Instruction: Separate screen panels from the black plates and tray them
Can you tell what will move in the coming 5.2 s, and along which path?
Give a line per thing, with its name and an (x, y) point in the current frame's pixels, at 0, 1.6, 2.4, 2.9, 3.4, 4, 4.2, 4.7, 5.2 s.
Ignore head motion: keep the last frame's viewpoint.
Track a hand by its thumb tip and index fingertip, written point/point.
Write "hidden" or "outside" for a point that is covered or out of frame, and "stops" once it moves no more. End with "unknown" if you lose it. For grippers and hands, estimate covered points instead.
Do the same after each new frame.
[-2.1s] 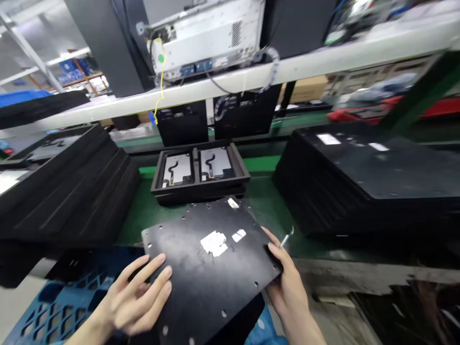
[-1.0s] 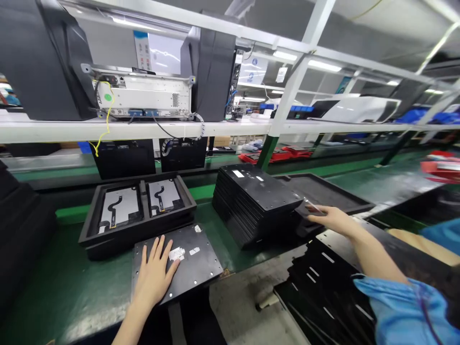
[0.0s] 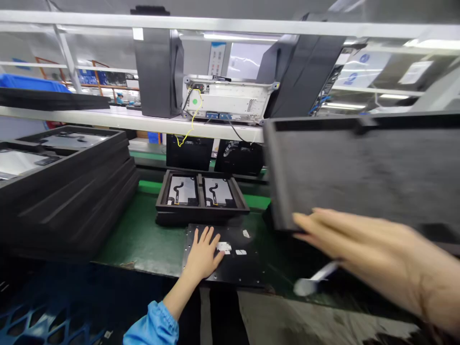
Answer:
left hand: (224, 253)/(220, 236) (237, 233)/(227, 231) stops

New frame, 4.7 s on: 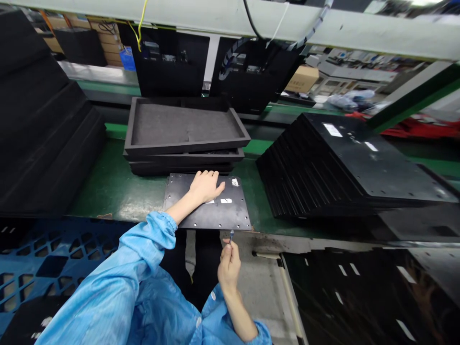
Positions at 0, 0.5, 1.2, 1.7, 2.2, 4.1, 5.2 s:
black plate with white stickers: (208, 201) (208, 201) (208, 201) (204, 200) (206, 198) (202, 208) (202, 208)
small metal pry tool: (231, 238) (233, 238) (232, 236) (231, 233) (227, 231) hidden (205, 90)
left hand: (224, 183)/(217, 177) (224, 182)/(216, 178) (226, 189)/(220, 176) (214, 229)/(226, 203) (211, 216)/(227, 203) (215, 229)/(216, 205) (213, 231)/(213, 201)

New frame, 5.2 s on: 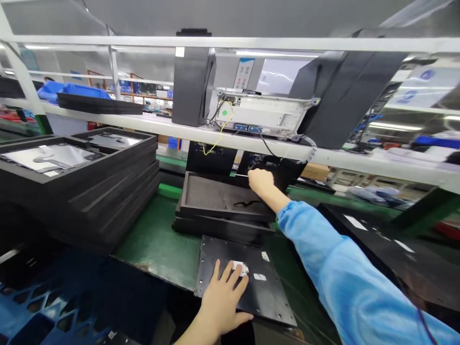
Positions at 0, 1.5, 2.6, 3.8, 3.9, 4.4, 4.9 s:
small metal pry tool: (242, 175) (224, 189) (223, 186) (259, 217) (263, 214) (263, 209) (270, 203)
glossy screen panel: (255, 196) (243, 195) (251, 198) stops
right hand: (253, 180)/(251, 180) (234, 183)/(233, 183) (233, 187)/(234, 188) (254, 220)/(256, 213) (256, 217)/(260, 211) (258, 211)/(266, 205) (270, 208)/(272, 215)

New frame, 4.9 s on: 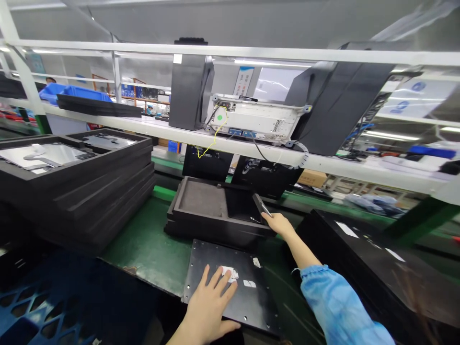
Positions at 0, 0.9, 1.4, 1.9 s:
small metal pry tool: (263, 207) (255, 206) (419, 306) outside
left hand: (239, 324)/(238, 281) (236, 324)/(238, 282) (229, 310)/(239, 282) (232, 313)/(239, 281)
right hand: (263, 212)/(265, 220) (258, 210)/(261, 216) (374, 290)/(382, 278) outside

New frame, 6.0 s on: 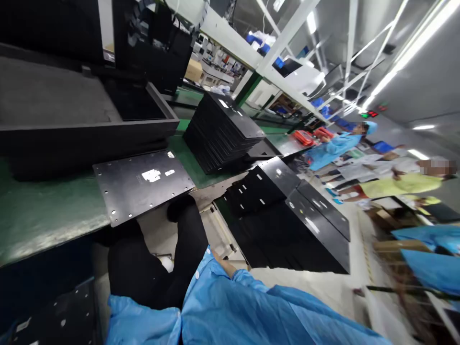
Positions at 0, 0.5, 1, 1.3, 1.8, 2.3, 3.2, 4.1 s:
black plate with torn label: hidden hidden (184, 221) (173, 177) (171, 175) (162, 178) stops
small metal pry tool: hidden (194, 230) (240, 216) (201, 199) (219, 199) (191, 205) (188, 205) (195, 196)

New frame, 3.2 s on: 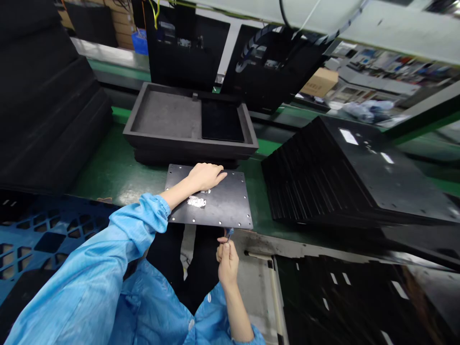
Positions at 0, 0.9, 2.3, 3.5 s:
small metal pry tool: (229, 237) (238, 234) (237, 231) (233, 231)
left hand: (226, 174)/(221, 172) (221, 230)/(227, 198) (205, 223)/(214, 211) (228, 178)/(221, 166)
right hand: (226, 244)/(217, 242) (264, 257)/(250, 245) (250, 245)/(250, 248) (233, 242)/(225, 242)

